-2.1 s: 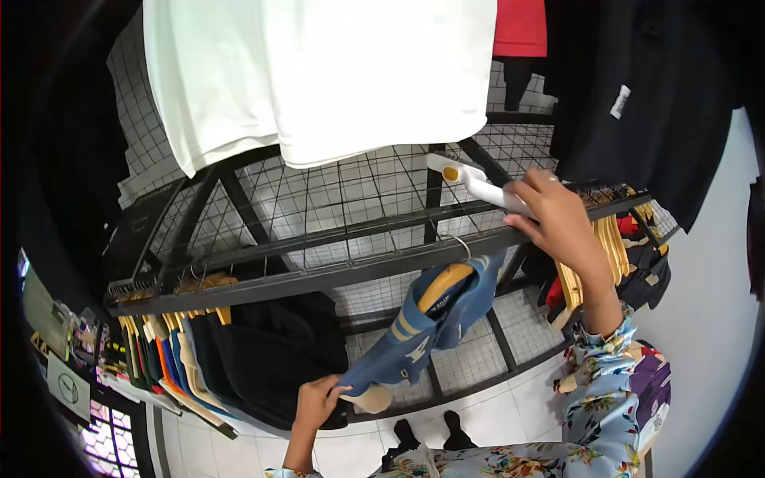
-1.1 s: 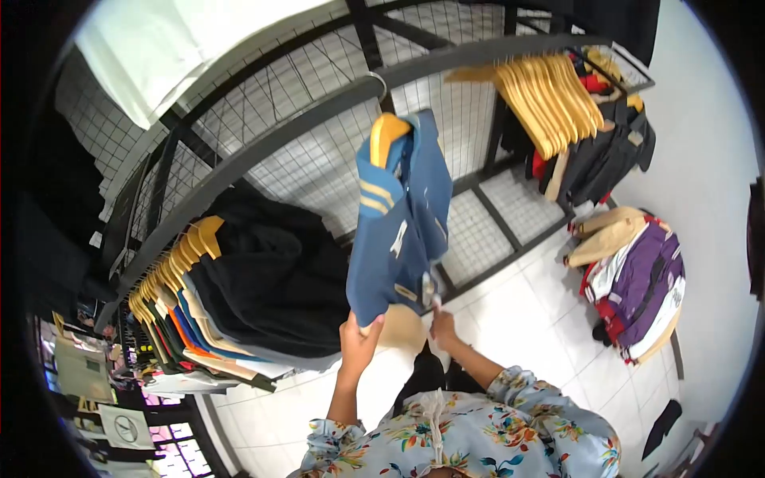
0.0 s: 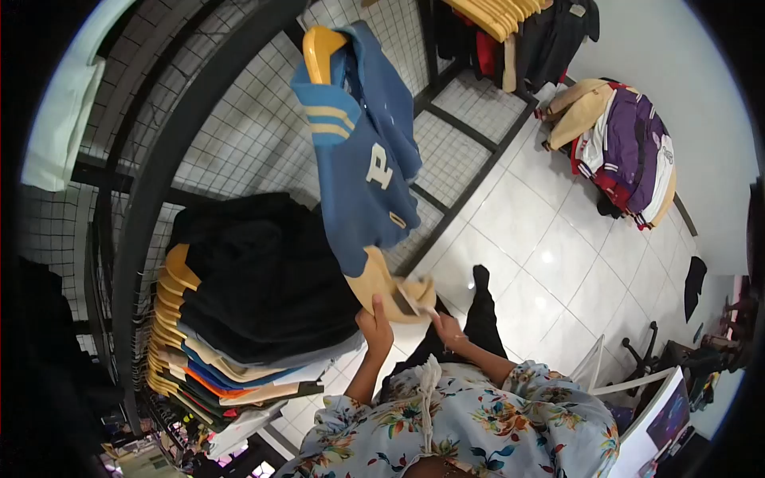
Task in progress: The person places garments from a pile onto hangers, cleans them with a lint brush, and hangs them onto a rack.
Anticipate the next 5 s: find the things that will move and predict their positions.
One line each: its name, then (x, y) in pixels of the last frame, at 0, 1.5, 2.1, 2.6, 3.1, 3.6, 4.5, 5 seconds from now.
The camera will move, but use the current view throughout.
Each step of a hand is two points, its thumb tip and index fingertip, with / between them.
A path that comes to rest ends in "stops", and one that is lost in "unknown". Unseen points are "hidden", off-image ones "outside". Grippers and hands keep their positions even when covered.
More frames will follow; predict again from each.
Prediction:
blue varsity jacket with tan sleeves on a wooden hanger: (368, 161) (355, 161) (363, 159) (362, 115) (368, 109) stops
white lint brush: (416, 305) (378, 223) (399, 232) (412, 23) (398, 26) (404, 139) (396, 203) (397, 227)
left hand: (378, 296)/(385, 302) (379, 318)/(385, 319) (369, 306)/(371, 312) (308, 209)/(275, 195) (292, 188)/(279, 204) (322, 210)/(317, 219) (345, 203)/(343, 204) (332, 203)/(328, 203)
right hand: (432, 315)/(437, 320) (390, 240)/(394, 253) (404, 241)/(413, 253) (455, 28)/(453, 54) (425, 23)/(433, 41) (414, 139)/(415, 152) (402, 203)/(407, 209) (403, 232)/(406, 235)

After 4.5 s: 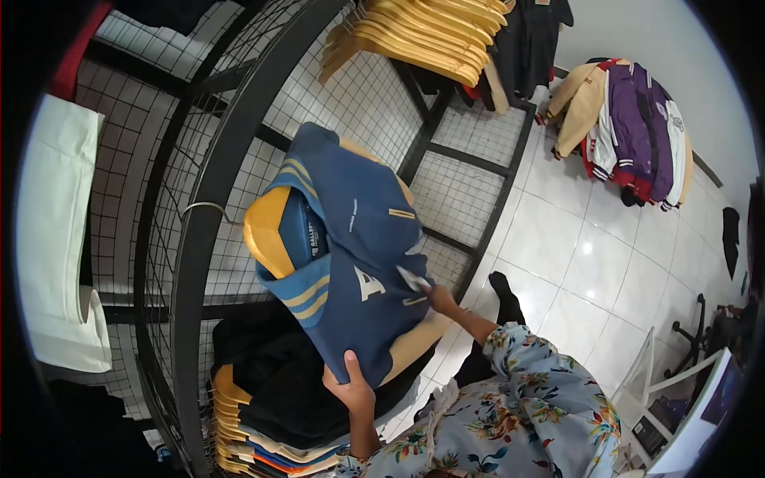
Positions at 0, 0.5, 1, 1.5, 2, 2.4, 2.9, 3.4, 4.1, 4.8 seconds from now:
blue varsity jacket with tan sleeves on a wooden hanger: (353, 251) (353, 245) (355, 245) (355, 244) (357, 239) (354, 242) (343, 262) (331, 283) (345, 289) (341, 262)
white lint brush: (415, 281) (422, 300) (397, 216) (382, 171) (383, 143) (405, 129) (420, 202) (427, 283) (399, 350) (330, 139)
left hand: (349, 352)/(349, 347) (339, 351)/(337, 345) (344, 355)/(343, 355) (347, 355)/(333, 357) (344, 353)/(332, 357) (332, 346)/(334, 352) (350, 334)/(354, 341) (342, 344)/(348, 351) (329, 362)/(336, 352) (293, 341)/(292, 352)
right hand: (419, 284)/(426, 286) (428, 307)/(431, 307) (407, 232)/(411, 241) (403, 192)/(403, 201) (404, 155)/(401, 170) (425, 147)/(421, 165) (434, 221)/(440, 234) (435, 287)/(442, 301) (428, 362)/(435, 367) (371, 120)/(392, 131)

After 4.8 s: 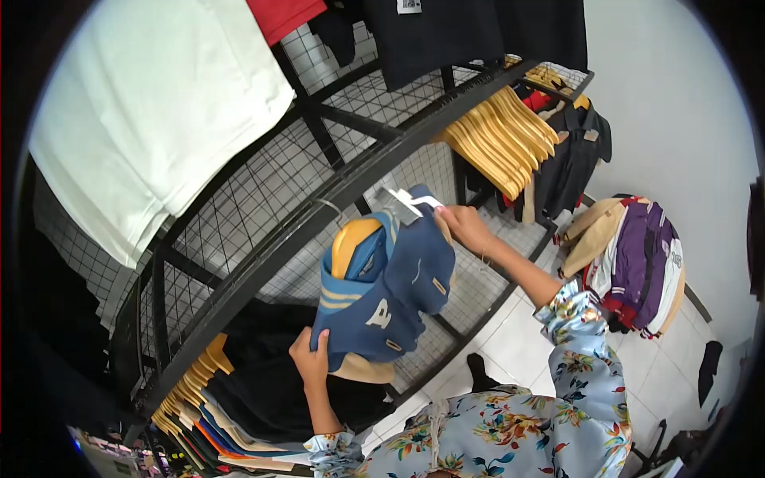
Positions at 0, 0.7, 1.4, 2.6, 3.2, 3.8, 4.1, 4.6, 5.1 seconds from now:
blue varsity jacket with tan sleeves on a wooden hanger: (385, 287) (394, 269) (409, 264) (391, 285) (400, 276) (405, 282) (412, 280) (407, 290) (405, 280)
white lint brush: (414, 202) (439, 182) hidden (403, 314) (388, 284) (434, 313) (425, 319) (425, 373) (457, 375)
left hand: (323, 329)/(314, 338) (320, 291)/(288, 290) (436, 286)/(369, 270) (405, 327)/(355, 280) (403, 329)/(353, 286) (394, 346)/(355, 304) (403, 339)/(368, 293) (397, 334)/(357, 284) (404, 325)/(358, 279)
right hand: (446, 202)/(453, 214) (470, 180)/(481, 201) (472, 335)/(481, 337) (412, 320)/(412, 326) (395, 284)/(398, 290) (436, 315)/(440, 321) (442, 328)/(441, 338) (445, 380)/(448, 390) (465, 368)/(472, 372)

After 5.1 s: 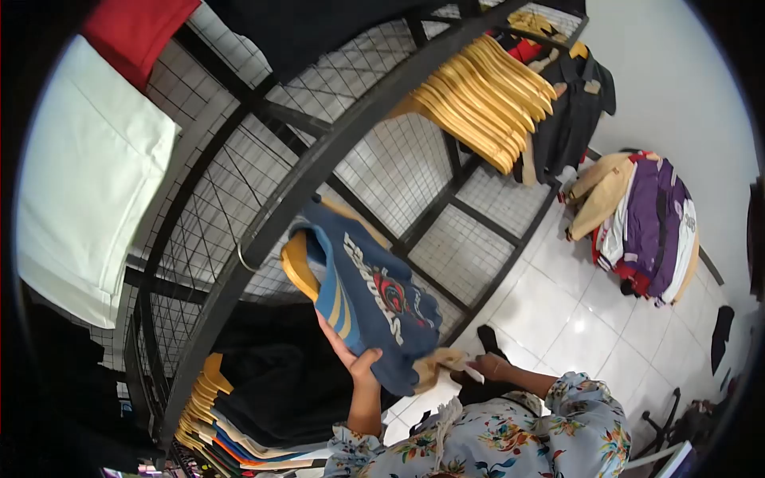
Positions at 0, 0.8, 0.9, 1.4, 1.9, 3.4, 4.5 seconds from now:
blue varsity jacket with tan sleeves on a wooden hanger: (373, 299) (345, 293) (348, 303) (335, 342) (334, 396) (236, 416) (300, 395)
white lint brush: (459, 368) (408, 225) (404, 219) (432, 180) (262, 148) (272, 151) (272, 151)
left hand: (375, 353)/(321, 303) (367, 356)/(321, 308) (368, 355)/(320, 308) (367, 382)/(307, 323) (379, 436)/(313, 390) (243, 411)/(217, 385) (310, 412)/(291, 401)
right hand: (466, 361)/(475, 363) (402, 226)/(413, 224) (408, 217)/(417, 213) (473, 196)/(459, 168) (272, 173)/(280, 150) (182, 369)/(161, 355) (484, 471)/(488, 468)

